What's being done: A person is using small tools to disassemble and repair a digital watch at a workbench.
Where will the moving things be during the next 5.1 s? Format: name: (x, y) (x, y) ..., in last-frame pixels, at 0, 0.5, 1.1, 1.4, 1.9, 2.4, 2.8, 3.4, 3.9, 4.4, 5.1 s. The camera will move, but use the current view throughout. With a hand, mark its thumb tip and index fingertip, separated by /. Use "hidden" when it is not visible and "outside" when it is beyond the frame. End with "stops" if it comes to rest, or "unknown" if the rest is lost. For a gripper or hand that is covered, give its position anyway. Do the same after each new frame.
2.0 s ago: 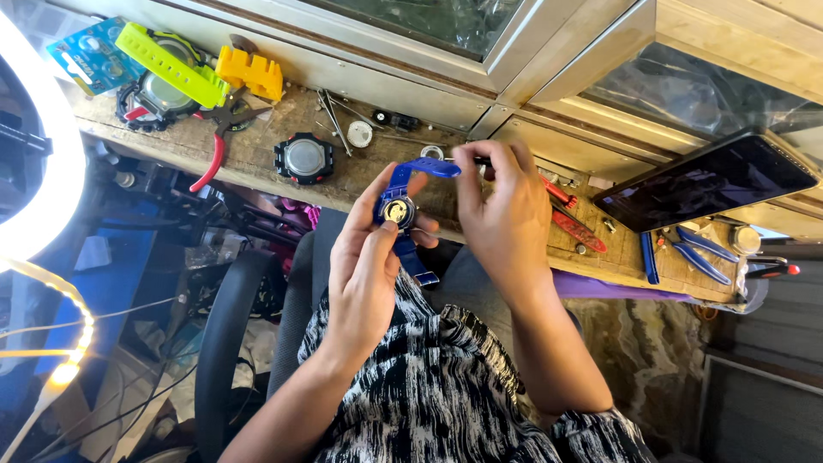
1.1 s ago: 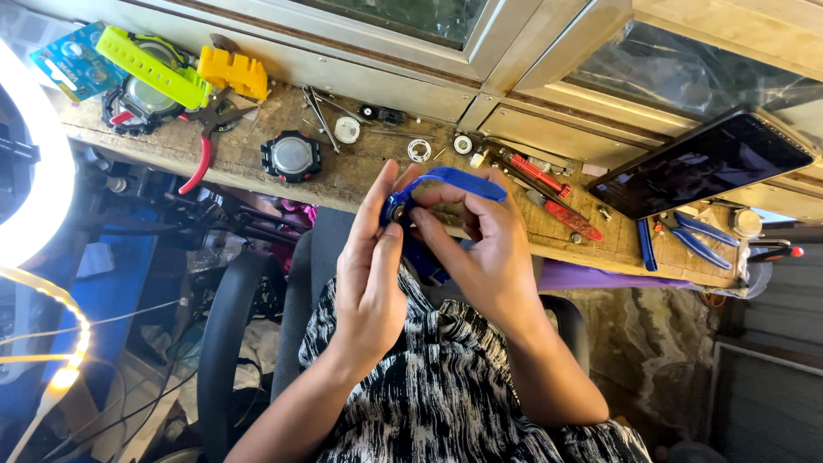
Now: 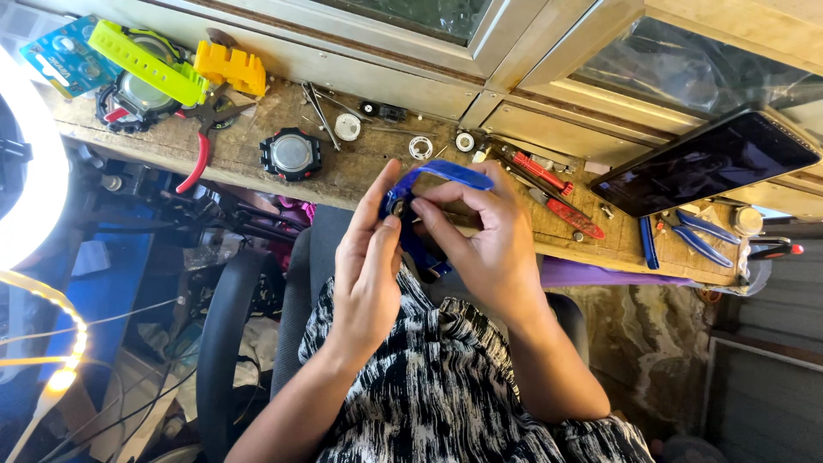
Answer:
blue watch case with strap: (397, 206) (387, 205) (371, 207) (389, 214) (415, 233) (416, 236) (417, 236) (417, 237) (413, 236) (420, 237) (423, 237)
round watch movement with blue dial: (397, 206) (384, 205) (372, 207) (390, 214) hidden hidden hidden hidden (421, 241) (428, 243) hidden
small precision screwdriver: hidden hidden (474, 124) (473, 150) (470, 194) (470, 196) (469, 198) (464, 200) (462, 205) (464, 208) (468, 209)
left hand: (391, 222)/(390, 165) (377, 216)/(382, 164) (368, 219)/(369, 168) (388, 222)/(385, 170) (405, 230)/(423, 203) (416, 235)/(439, 219) (415, 236)/(435, 223) (417, 243)/(432, 230) (411, 247)/(413, 235) (429, 252)/(435, 239) (425, 247)/(427, 240)
right hand: (415, 206)/(421, 199) (450, 174)/(454, 171) (455, 141)/(449, 133) (433, 208)/(428, 196) (443, 227)/(448, 219) (445, 233)/(453, 229) (446, 235)/(452, 230) (444, 239)/(453, 236) (452, 248)/(460, 244) stops

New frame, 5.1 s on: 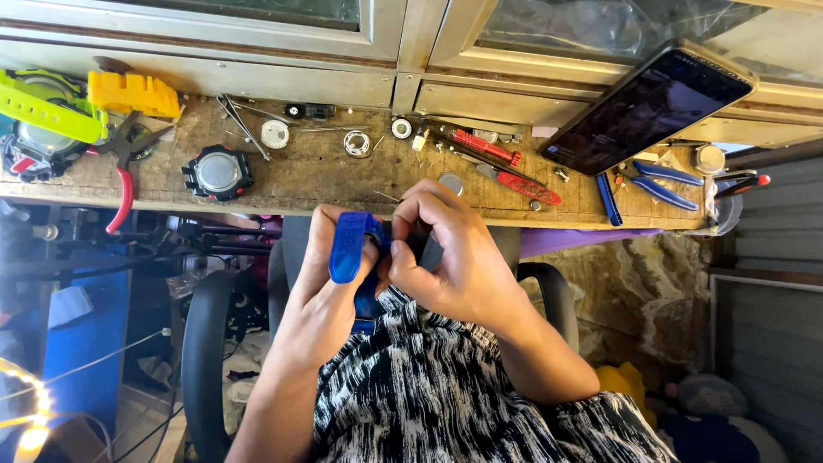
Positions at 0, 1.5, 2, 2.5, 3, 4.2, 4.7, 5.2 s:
small precision screwdriver: (399, 201) (391, 205) (393, 206) (397, 208) (394, 210) (384, 209) stops

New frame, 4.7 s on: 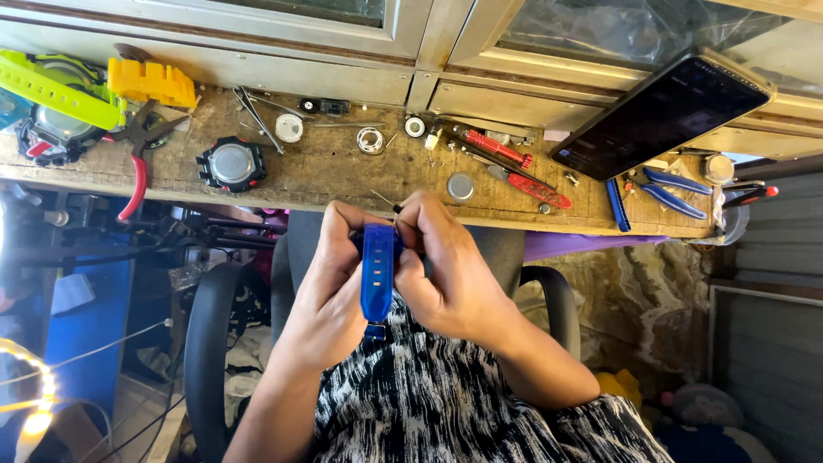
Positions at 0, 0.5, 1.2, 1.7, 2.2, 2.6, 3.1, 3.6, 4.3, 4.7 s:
blue watch case with strap: (377, 247) (377, 245) (365, 240) (365, 243) (371, 241) (381, 243) (385, 245) (370, 240) (302, 182) (318, 145)
small precision screwdriver: (397, 208) (399, 204) (400, 203) (405, 202) (408, 203) (407, 207) (401, 208) (409, 208) (450, 144) (457, 142)
left hand: (376, 244)/(384, 229) (367, 246)/(373, 231) (375, 247)/(376, 229) (371, 244)/(382, 227) (371, 248)/(379, 231) (371, 250)/(378, 237) (375, 247)/(379, 243) (367, 250)/(371, 238) (302, 193)/(293, 177) (321, 177)/(306, 139)
right hand: (406, 253)/(408, 248) (409, 251)/(409, 246) (405, 246)/(404, 243) (403, 246)/(408, 243) (404, 246)/(412, 243) (408, 248)/(414, 245) (410, 253)/(411, 248) (402, 247)/(406, 233) (411, 179)/(418, 174) (413, 178)/(420, 166)

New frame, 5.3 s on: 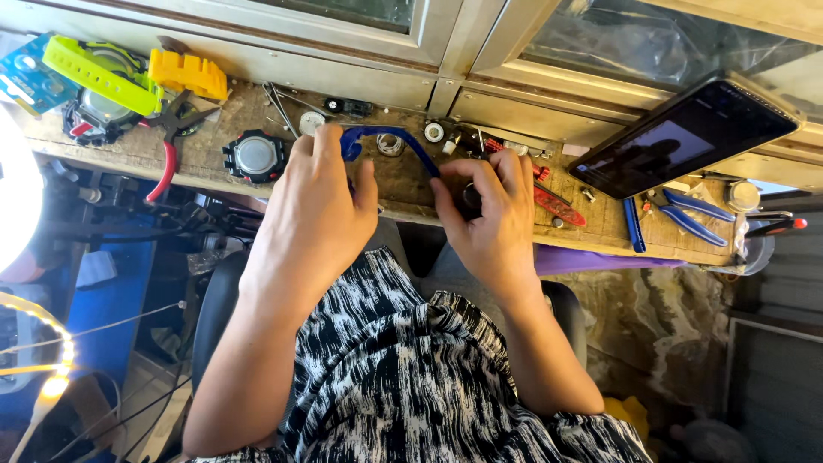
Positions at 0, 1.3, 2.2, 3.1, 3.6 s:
blue watch case with strap: (350, 144) (346, 138) (462, 236) (518, 186) outside
round watch movement with blue dial: hidden (360, 162) (360, 162) (360, 162) (401, 178)
small precision screwdriver: (482, 148) (515, 156) (525, 189) (583, 195) hidden
left hand: (366, 164)/(344, 140) (354, 162)/(356, 141) (408, 238)/(447, 216) (371, 173)/(340, 146) (401, 192)/(403, 161)
right hand: (439, 182)/(447, 171) (454, 187)/(464, 176) (522, 208)/(479, 208) (536, 208)/(538, 208) outside

